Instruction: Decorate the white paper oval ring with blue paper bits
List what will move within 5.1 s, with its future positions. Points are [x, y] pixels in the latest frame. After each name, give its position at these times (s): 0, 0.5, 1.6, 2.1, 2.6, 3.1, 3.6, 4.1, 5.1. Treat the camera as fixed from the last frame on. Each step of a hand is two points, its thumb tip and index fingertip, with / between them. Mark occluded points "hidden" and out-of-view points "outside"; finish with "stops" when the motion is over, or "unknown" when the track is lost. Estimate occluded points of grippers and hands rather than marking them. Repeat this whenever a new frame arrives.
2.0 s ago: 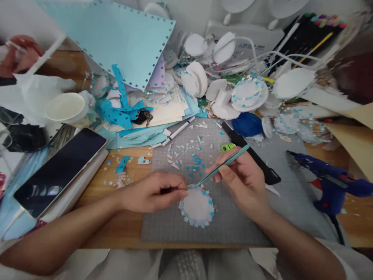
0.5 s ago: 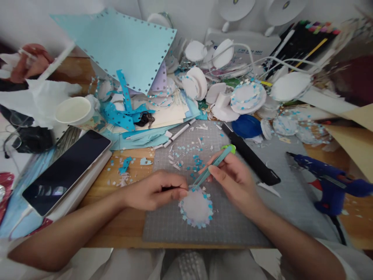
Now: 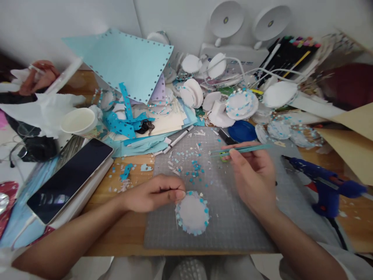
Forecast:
teal tweezers: [242, 150] [218, 172] [218, 168] [217, 170] [216, 169] [216, 169] [218, 168] [216, 168] [220, 163]
white paper oval ring with blue bits: [192, 212] [193, 216] [194, 213] [194, 213] [194, 213] [194, 213] [194, 213] [194, 213] [201, 214]
left hand: [186, 194]/[173, 204] [189, 204]/[175, 211] [186, 183]/[182, 179] [185, 178]/[181, 181] [183, 177]/[181, 181] [187, 185]/[187, 179] [184, 177]/[182, 179] [185, 179]/[183, 181] [191, 203]/[183, 199]
right hand: [234, 151]/[238, 148] [202, 174]/[207, 173] [210, 169]/[215, 168] [205, 174]/[212, 171] [206, 173]/[212, 172] [208, 171]/[211, 170] [211, 170]/[215, 169] [209, 171]/[214, 169] [215, 163]/[220, 164]

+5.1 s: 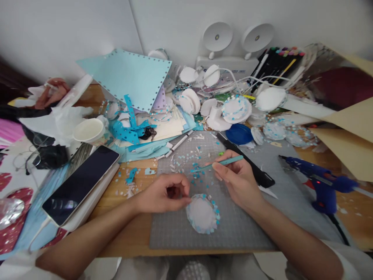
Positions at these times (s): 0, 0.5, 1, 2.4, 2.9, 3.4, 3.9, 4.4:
teal tweezers: [219, 163] [252, 169] hidden [160, 205] stops
blue hot glue gun: [321, 179] [321, 179] [321, 179] [321, 179] [339, 169] [358, 160] [237, 159] [229, 166]
white paper oval ring with blue bits: [203, 213] [201, 213] [191, 210] [193, 213] stops
left hand: [193, 202]/[185, 199] [190, 204]/[184, 206] [187, 198]/[181, 201] [178, 185]/[170, 196] [178, 187]/[169, 197] [180, 188]/[168, 198] [180, 190]/[167, 200] [181, 191]/[168, 200]
right hand: [213, 164]/[219, 165] [251, 170]/[258, 172] unknown

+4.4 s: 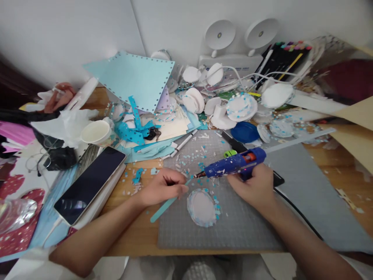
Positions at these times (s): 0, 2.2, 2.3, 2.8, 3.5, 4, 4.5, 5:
teal tweezers: [168, 204] [173, 209] [175, 208] [180, 211] [221, 161] [216, 163] stops
blue hot glue gun: [236, 164] [324, 174] stops
left hand: [188, 190]/[175, 199] [189, 186]/[183, 200] [189, 184]/[186, 198] [186, 176]/[167, 187] [198, 200]/[187, 206] [199, 193]/[187, 203] stops
right hand: [231, 169]/[242, 178] [291, 228]/[286, 208] [266, 219]/[253, 201] [187, 199]/[178, 194] [217, 161]/[216, 163] [210, 165]/[211, 167] stops

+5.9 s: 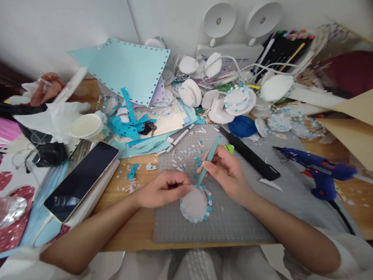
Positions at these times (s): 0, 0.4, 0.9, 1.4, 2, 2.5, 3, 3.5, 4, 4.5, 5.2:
teal tweezers: [209, 160] [210, 159] [208, 158] [230, 142] [212, 157] [213, 154] [213, 155] [219, 154] [212, 159] stops
left hand: [194, 189]/[181, 198] [194, 189]/[180, 198] [193, 189]/[180, 198] [194, 193]/[182, 201] [189, 177]/[173, 195] [181, 166]/[173, 188] [184, 169]/[179, 185] [184, 170]/[179, 186] [187, 172]/[188, 167] [185, 167]/[186, 174] [186, 171]/[185, 172]
right hand: [203, 163]/[205, 164] [206, 159]/[206, 161] [203, 158]/[205, 160] [216, 143]/[221, 140] [201, 156]/[201, 155] [202, 153]/[203, 153] [203, 155]/[203, 153] [206, 153]/[208, 154] [203, 160]/[209, 160] [202, 162]/[207, 161] [203, 165]/[207, 162]

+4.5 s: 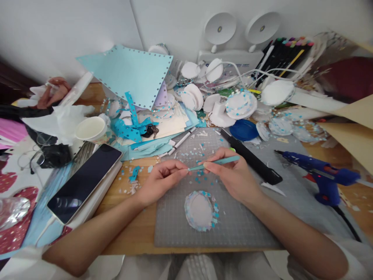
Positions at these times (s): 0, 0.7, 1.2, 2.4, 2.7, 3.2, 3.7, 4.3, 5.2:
teal tweezers: [216, 163] [214, 163] [214, 165] [223, 163] [203, 199] [162, 201] [158, 203] [160, 205] [161, 206]
left hand: [187, 170]/[188, 176] [188, 174]/[187, 175] [188, 178]/[183, 182] [187, 176]/[189, 179] [183, 178]/[183, 191] [180, 176]/[174, 191] [180, 191]/[170, 201] [182, 196]/[171, 206] [182, 198]/[172, 207]
right hand: [204, 165]/[209, 164] [205, 167]/[209, 165] [206, 168]/[209, 167] [211, 165]/[217, 164] [193, 188]/[194, 203] [224, 210]/[207, 208] [196, 188]/[191, 186] [193, 188]/[193, 195] [193, 187]/[194, 197]

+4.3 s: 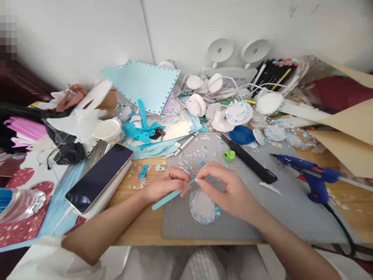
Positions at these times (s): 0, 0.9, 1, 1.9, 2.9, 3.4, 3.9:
blue hot glue gun: [310, 173] [310, 173] [310, 173] [310, 173] [310, 173] [279, 163] [239, 150]
left hand: [190, 188]/[179, 197] [189, 189]/[181, 198] [189, 189]/[180, 198] [189, 189]/[181, 198] [193, 176]/[183, 188] stops

